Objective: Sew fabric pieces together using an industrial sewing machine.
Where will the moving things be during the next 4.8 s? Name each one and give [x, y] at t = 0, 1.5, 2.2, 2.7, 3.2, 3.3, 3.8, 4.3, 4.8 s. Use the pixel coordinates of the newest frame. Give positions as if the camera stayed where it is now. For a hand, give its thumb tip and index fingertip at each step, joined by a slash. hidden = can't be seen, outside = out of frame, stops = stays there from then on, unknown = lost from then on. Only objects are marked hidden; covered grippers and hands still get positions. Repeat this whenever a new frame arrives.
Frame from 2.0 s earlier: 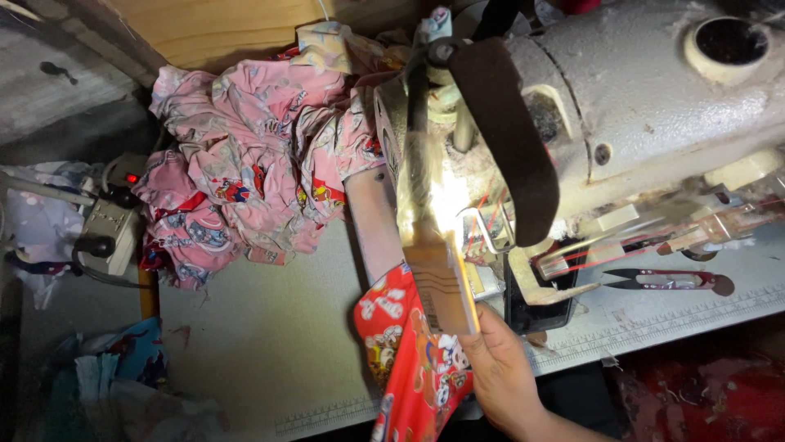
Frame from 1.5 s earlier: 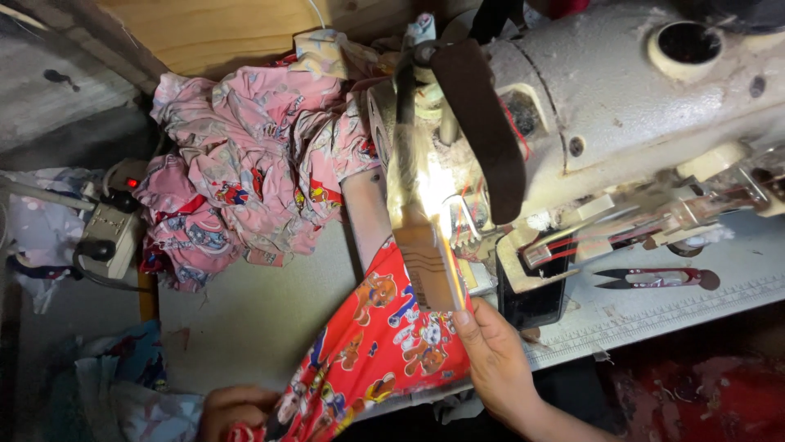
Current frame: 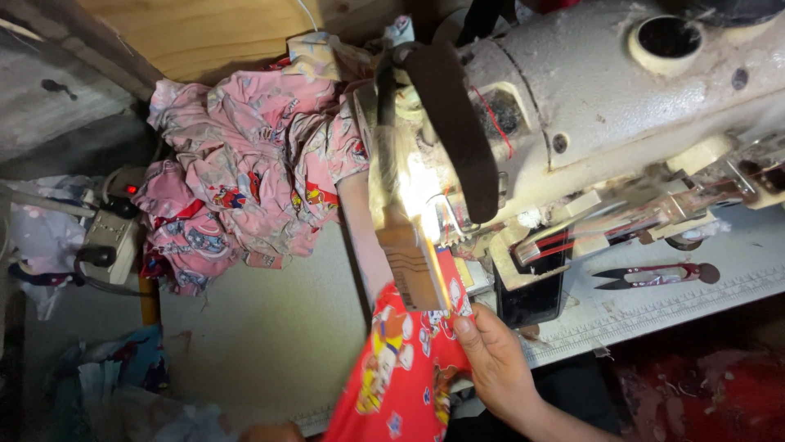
red cartoon-print garment: [392, 374] [361, 348] [406, 276] [424, 268] [397, 239] [372, 236] [399, 323] [357, 323] [345, 328]
red-handled thread snips: [648, 276] [648, 276] [648, 276] [648, 276] [648, 276] [648, 276] [585, 277] [425, 323] [485, 384]
left hand: [310, 408]/[327, 389] [242, 430]/[254, 409] [382, 261]/[376, 240] [422, 218]/[411, 212] [377, 164]/[365, 151] [336, 154]/[325, 143] [394, 291]/[383, 272] [411, 331]/[406, 317] [430, 364]/[442, 370]
right hand: [461, 327]/[452, 334] [462, 318]/[462, 331] [633, 351]/[620, 323] unknown

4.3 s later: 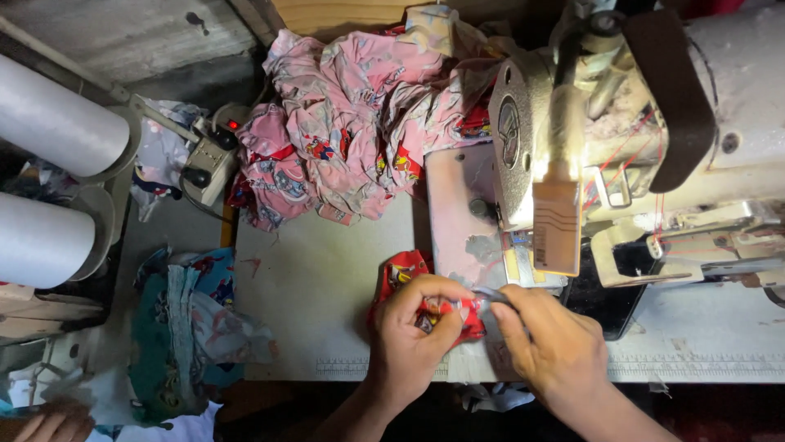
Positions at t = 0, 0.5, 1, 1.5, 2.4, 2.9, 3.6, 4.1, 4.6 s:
red cartoon-print garment: [411, 289] [402, 289] [404, 293] [401, 295] [393, 299] [392, 301] [415, 306] [426, 307] [428, 305]
red-handled thread snips: [493, 296] [561, 349] [530, 348] [510, 350] [519, 356] [485, 367] [517, 350] [508, 346] [505, 339]
left hand: [460, 309]/[460, 294] [475, 343]/[487, 351] [466, 337]/[503, 322] [464, 338]/[492, 321] [468, 347]/[490, 328] [461, 346]/[490, 327] [446, 335]/[455, 291] [447, 325]/[443, 280] [449, 322]/[442, 279]
right hand: [501, 308]/[506, 291] [510, 335]/[509, 334] [503, 343]/[489, 339] [497, 353]/[497, 359] [492, 350]/[492, 364] [485, 380]/[487, 362] [499, 351]/[496, 335] [492, 355]/[493, 348] [488, 353]/[494, 346]

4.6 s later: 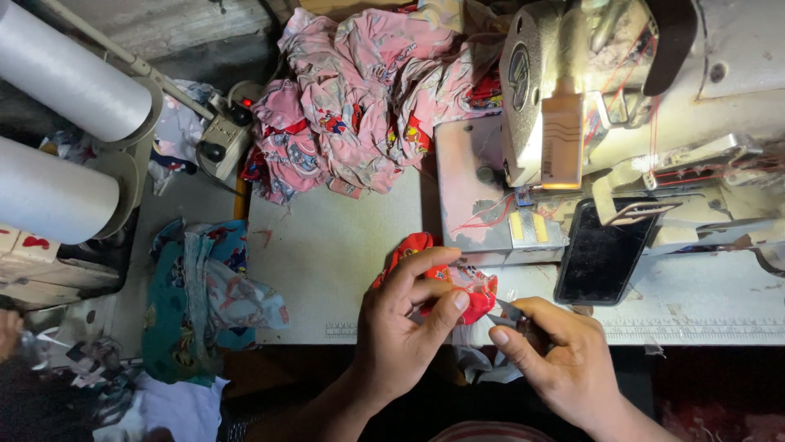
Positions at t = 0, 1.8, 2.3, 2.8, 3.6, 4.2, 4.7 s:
red cartoon-print garment: [442, 280] [429, 328] [475, 385] outside [498, 270] [507, 261] [508, 254]
red-handled thread snips: [515, 318] [770, 293] stops
left hand: [462, 296]/[456, 255] [479, 365]/[476, 368] [549, 430]/[556, 398] [517, 410]/[513, 395] [511, 186]/[502, 178] [529, 174]/[538, 142] [545, 153]/[544, 112]
right hand: [497, 333]/[503, 328] [533, 405]/[508, 339] outside outside [544, 311]/[539, 319] [556, 324]/[554, 313] [555, 313]/[552, 302]

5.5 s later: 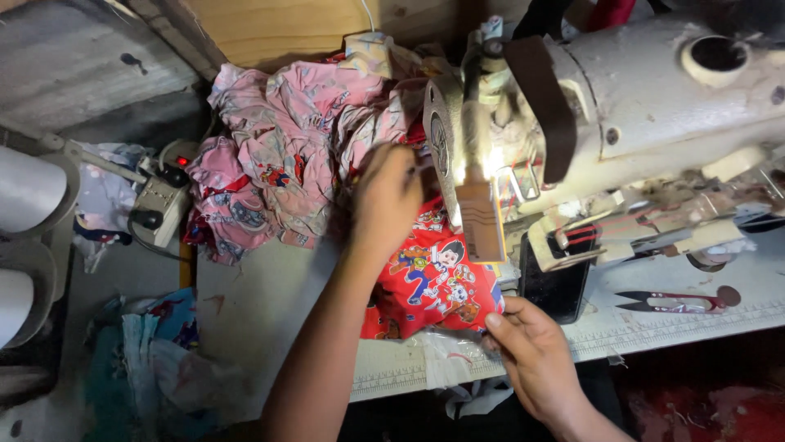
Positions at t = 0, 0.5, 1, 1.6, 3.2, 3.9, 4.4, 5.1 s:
red cartoon-print garment: [429, 280] [430, 340] [430, 352] [412, 358] [402, 362] [404, 365] [391, 371] [383, 366]
left hand: [413, 192]/[407, 156] [380, 422]/[391, 347] [402, 397]/[366, 331] [318, 436]/[310, 406] unknown
right hand: [492, 320]/[487, 310] [514, 378]/[496, 365] [499, 401]/[492, 388] [508, 409]/[502, 395] [483, 346]/[475, 345] [477, 348]/[468, 343] [483, 386]/[473, 369] [483, 376]/[476, 368]

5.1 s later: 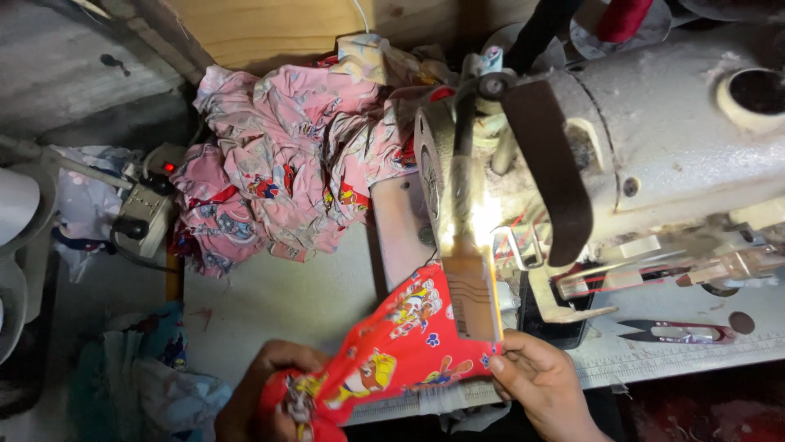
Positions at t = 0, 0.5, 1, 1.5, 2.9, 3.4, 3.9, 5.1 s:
red cartoon-print garment: [392, 350] [397, 368] [404, 359] [382, 320] [417, 267] [430, 255] [365, 232] [419, 345]
red-handled thread snips: [676, 333] [676, 333] [676, 333] [676, 333] [676, 333] [676, 333] [676, 333] [455, 304]
left hand: [295, 413]/[313, 373] [297, 411]/[322, 372] [282, 383]/[296, 389] [266, 337]/[289, 330] [390, 233]/[391, 209] [435, 199]/[426, 193] [363, 157]/[356, 156] [422, 314]/[434, 320]
right hand: [493, 361]/[486, 354] [481, 340]/[477, 332] [494, 330]/[488, 325] [485, 324]/[484, 320] unknown

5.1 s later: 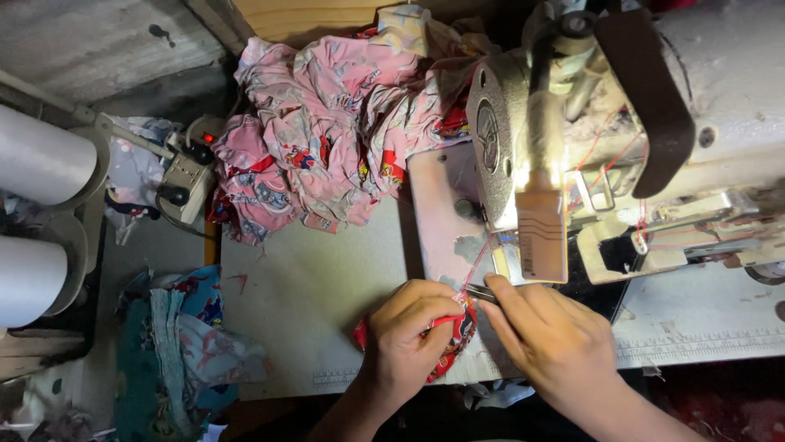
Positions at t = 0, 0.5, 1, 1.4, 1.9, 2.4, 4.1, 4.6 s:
red cartoon-print garment: [442, 334] [439, 340] [397, 321] [402, 318] [386, 316] [384, 313] hidden hidden
red-handled thread snips: [482, 293] [512, 335] [553, 347] [540, 285] [536, 327] [509, 333] hidden [706, 267]
pink cartoon-print garment: [328, 80] [328, 80] [328, 80] [328, 80] [328, 80] [328, 80] [328, 80] [302, 65]
left hand: [445, 303]/[458, 310] [455, 328]/[457, 342] [453, 352]/[502, 352] [451, 342]/[494, 304] [445, 347]/[496, 312] [451, 349]/[476, 316] [358, 193]/[357, 192] [201, 2]/[209, 12]
right hand: [483, 300]/[489, 281] [480, 340]/[474, 335] [518, 339]/[511, 330] [524, 303]/[521, 267] [502, 327]/[492, 327] [490, 360]/[471, 319] [686, 260]/[697, 245] [673, 260]/[688, 246]

